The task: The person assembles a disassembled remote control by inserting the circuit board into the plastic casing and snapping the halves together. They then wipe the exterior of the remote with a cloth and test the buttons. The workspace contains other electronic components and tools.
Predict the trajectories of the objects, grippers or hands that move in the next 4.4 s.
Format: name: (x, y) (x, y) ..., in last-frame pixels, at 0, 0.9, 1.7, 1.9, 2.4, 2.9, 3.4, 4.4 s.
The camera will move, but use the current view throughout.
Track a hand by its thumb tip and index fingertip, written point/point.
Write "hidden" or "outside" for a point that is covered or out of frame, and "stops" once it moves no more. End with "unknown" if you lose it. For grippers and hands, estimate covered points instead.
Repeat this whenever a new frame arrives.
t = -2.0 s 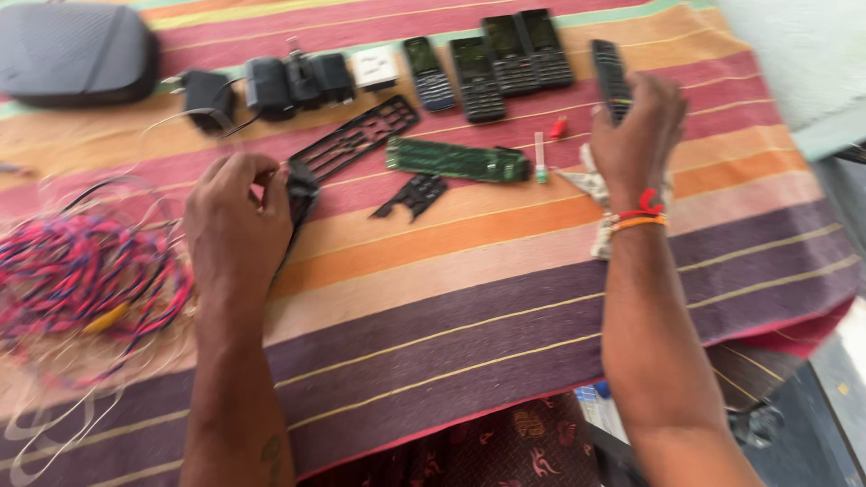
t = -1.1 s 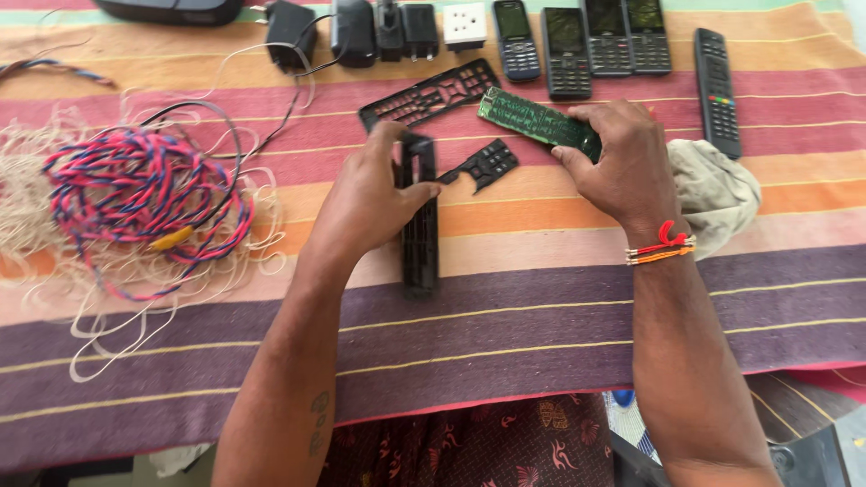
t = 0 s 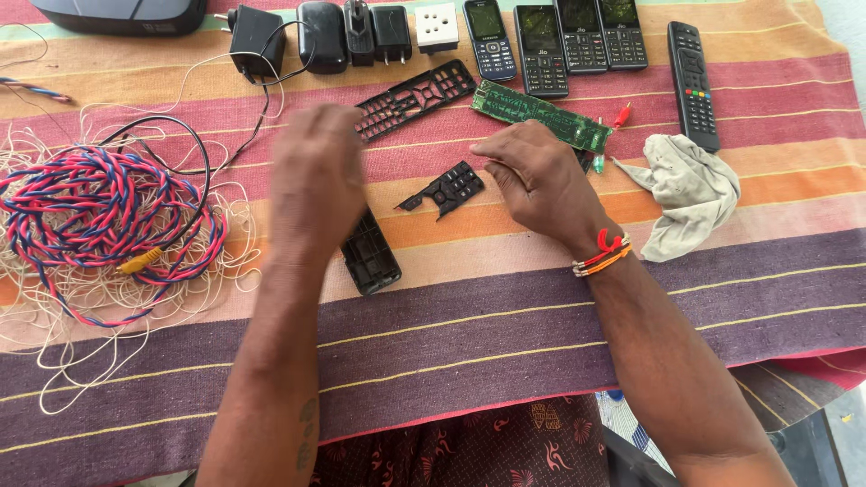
black perforated remote faceplate: (406, 101) (430, 157) (436, 155) (432, 146) stops
black notched rubber keypad: (447, 189) (447, 189) (507, 186) (515, 192) (516, 219) (505, 191) (490, 182) (486, 160)
off-white cloth: (689, 193) (689, 193) (689, 193) (689, 193) (689, 193) (685, 187) (541, 145) (551, 283)
black rectangular rubber keypad: (571, 153) (554, 149) (546, 135) stops
left hand: (356, 140)/(350, 118) (410, 160)/(415, 147) (465, 211)/(455, 190) (492, 217)/(481, 173) (514, 233)/(515, 223) (495, 220)/(510, 182) (485, 211)/(489, 180) (489, 210)/(487, 191)
right hand: (486, 167)/(476, 150) (542, 149)/(541, 134) (524, 180)/(516, 163) (527, 179)/(518, 168) (520, 191)/(515, 170) (672, 163)/(698, 143) (554, 171)/(562, 140) (500, 180)/(503, 169)

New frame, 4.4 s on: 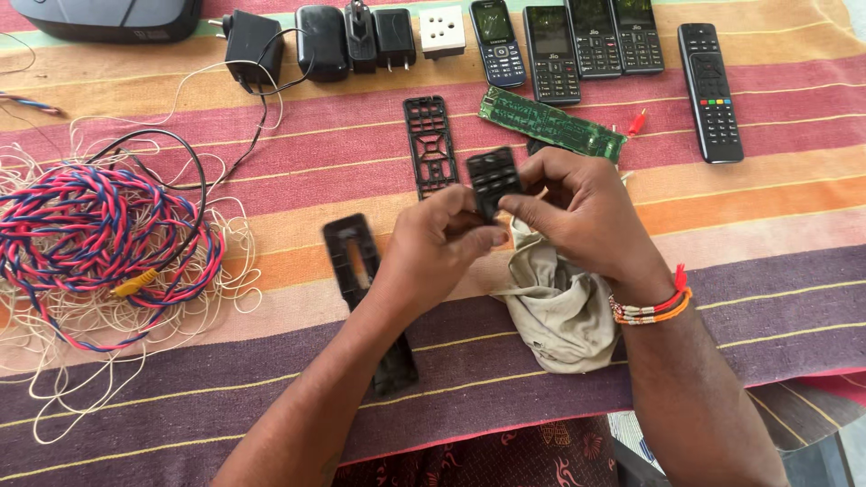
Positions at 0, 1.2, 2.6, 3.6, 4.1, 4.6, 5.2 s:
black perforated remote faceplate: (433, 162) (449, 175) (462, 208) (458, 203) (466, 202) (466, 201) (456, 199)
black notched rubber keypad: (494, 183) (495, 203) (443, 196) (434, 201) stops
left hand: (496, 232)/(494, 211) (407, 205)/(420, 175) (410, 194)/(407, 177) (409, 222)/(400, 181) (418, 217)/(414, 184) (418, 218)/(414, 191) (423, 229)/(432, 198)
right hand: (508, 201)/(511, 189) (512, 221)/(506, 196) (487, 183)/(482, 168) (478, 184)/(473, 171) (480, 188)/(480, 177) (472, 209)/(469, 189) (468, 224)/(445, 204)

